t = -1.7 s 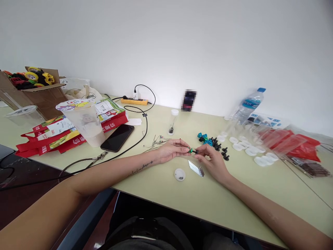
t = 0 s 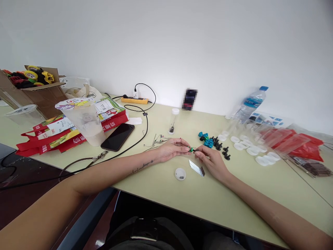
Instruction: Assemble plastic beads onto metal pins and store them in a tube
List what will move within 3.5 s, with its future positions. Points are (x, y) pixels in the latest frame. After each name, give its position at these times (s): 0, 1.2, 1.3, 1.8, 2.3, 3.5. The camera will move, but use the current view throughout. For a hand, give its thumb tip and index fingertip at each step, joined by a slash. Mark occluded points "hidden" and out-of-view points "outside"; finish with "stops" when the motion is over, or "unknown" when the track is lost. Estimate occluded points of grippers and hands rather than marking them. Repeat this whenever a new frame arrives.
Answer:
right hand: (222, 155)/(221, 161) (221, 156)/(221, 158) (222, 154)/(222, 162) (221, 156)/(222, 158) (220, 156)/(220, 155) (220, 156)/(220, 155)

